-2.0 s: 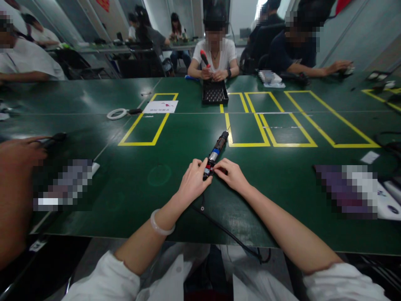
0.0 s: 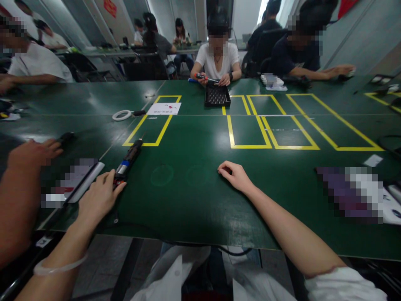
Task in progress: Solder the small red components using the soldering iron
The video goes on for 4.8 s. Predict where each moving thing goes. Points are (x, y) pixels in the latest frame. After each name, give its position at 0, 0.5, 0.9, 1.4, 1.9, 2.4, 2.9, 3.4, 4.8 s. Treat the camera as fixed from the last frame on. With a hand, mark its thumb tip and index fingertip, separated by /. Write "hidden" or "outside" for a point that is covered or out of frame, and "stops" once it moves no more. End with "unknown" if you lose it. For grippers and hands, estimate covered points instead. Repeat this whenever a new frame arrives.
black and blue corded electric tool: (127, 163) (110, 165) stops
small red component: (118, 181) (108, 182) (99, 182) (176, 168) (214, 171) (215, 172) (217, 170) (215, 171) (214, 173)
left hand: (124, 183)/(115, 171) (113, 186)/(102, 179) (107, 184)/(102, 184) (176, 168)/(178, 165) (216, 168)/(217, 167) (218, 173)/(216, 172) (217, 174)/(215, 171) (216, 176)/(213, 170) (108, 189)/(98, 187)

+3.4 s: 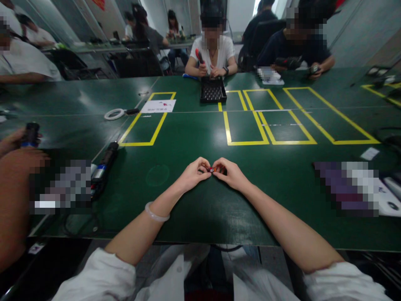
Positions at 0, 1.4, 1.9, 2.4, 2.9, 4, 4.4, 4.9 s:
black and blue corded electric tool: (104, 168) (101, 168) (116, 167) (184, 154) (214, 151) (214, 150) (208, 150) (151, 157)
small red component: (212, 170) (210, 171) (210, 171) (211, 169) (212, 167) (210, 166) (202, 167) (144, 176)
left hand: (213, 175)/(209, 168) (101, 192)/(90, 190) (123, 186)/(113, 183) (182, 175)/(177, 166) (209, 174)/(205, 167) (214, 168)/(209, 153) (205, 169)/(202, 154) (150, 177)/(142, 164)

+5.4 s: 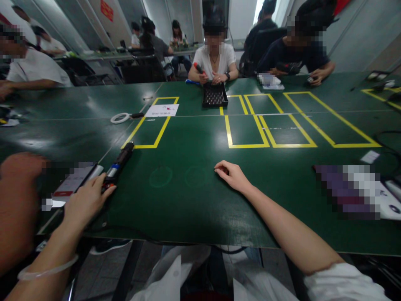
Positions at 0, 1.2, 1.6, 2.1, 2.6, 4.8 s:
black and blue corded electric tool: (117, 166) (114, 169) (114, 169) (114, 169) (114, 169) (142, 161)
small red component: hidden (214, 162) (218, 167) (219, 166) (219, 167) (214, 171)
left hand: (113, 184)/(106, 175) (214, 162)/(217, 158) (218, 167)/(220, 159) (217, 168)/(218, 167) (219, 170)/(218, 167) (139, 181)/(135, 171)
right hand: (217, 171)/(215, 171) (216, 173)/(215, 165) (218, 170)/(217, 167) (219, 169)/(220, 163) (219, 166)/(221, 167) (216, 172)/(216, 169)

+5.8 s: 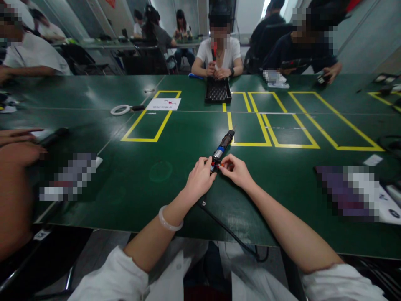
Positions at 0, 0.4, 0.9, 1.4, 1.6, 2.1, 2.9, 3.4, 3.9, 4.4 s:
black and blue corded electric tool: (221, 150) (221, 150) (221, 150) (220, 150) (215, 150) (175, 148) (128, 151) stops
small red component: (218, 166) (216, 167) (216, 167) hidden hidden hidden hidden hidden (200, 160) (214, 167)
left hand: (215, 173)/(213, 159) (215, 173)/(213, 156) (219, 169)/(215, 157) (219, 167)/(215, 155) (214, 167)/(209, 153) (173, 163)/(168, 151) (129, 164)/(117, 157) (126, 162)/(117, 162) (201, 162)/(206, 156) (214, 169)/(215, 160)

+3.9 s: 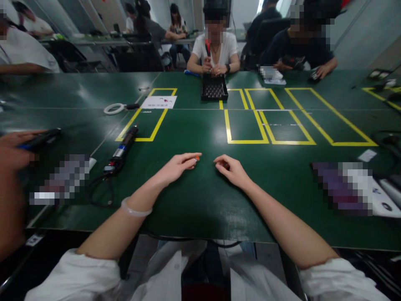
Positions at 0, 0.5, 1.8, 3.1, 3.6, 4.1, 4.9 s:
black and blue corded electric tool: (121, 150) (121, 150) (121, 150) (122, 148) (123, 149) (125, 150) (198, 149)
small red component: (196, 159) (211, 165) (212, 163) (212, 166) stops
left hand: (198, 161)/(202, 155) (211, 168)/(212, 158) (210, 166)/(212, 163) (120, 168)/(110, 161) unknown

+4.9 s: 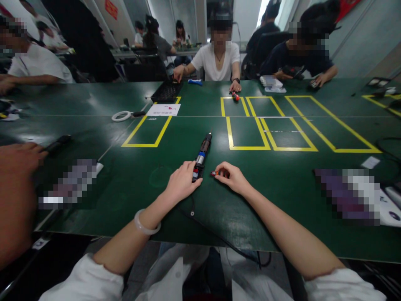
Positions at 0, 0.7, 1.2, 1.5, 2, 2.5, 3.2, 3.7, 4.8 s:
black and blue corded electric tool: (202, 156) (213, 156) (212, 154) (207, 152) (161, 151) (119, 157) (117, 161) stops
small red component: (213, 174) (211, 174) (210, 173) hidden hidden hidden (128, 164) (216, 173) (215, 171)
left hand: (200, 179)/(197, 164) (211, 179)/(209, 161) (213, 175)/(209, 157) (207, 170)/(202, 154) (161, 167)/(153, 154) (119, 174)/(109, 164) (135, 166)/(132, 163) (218, 174)/(218, 169) (216, 176)/(217, 171)

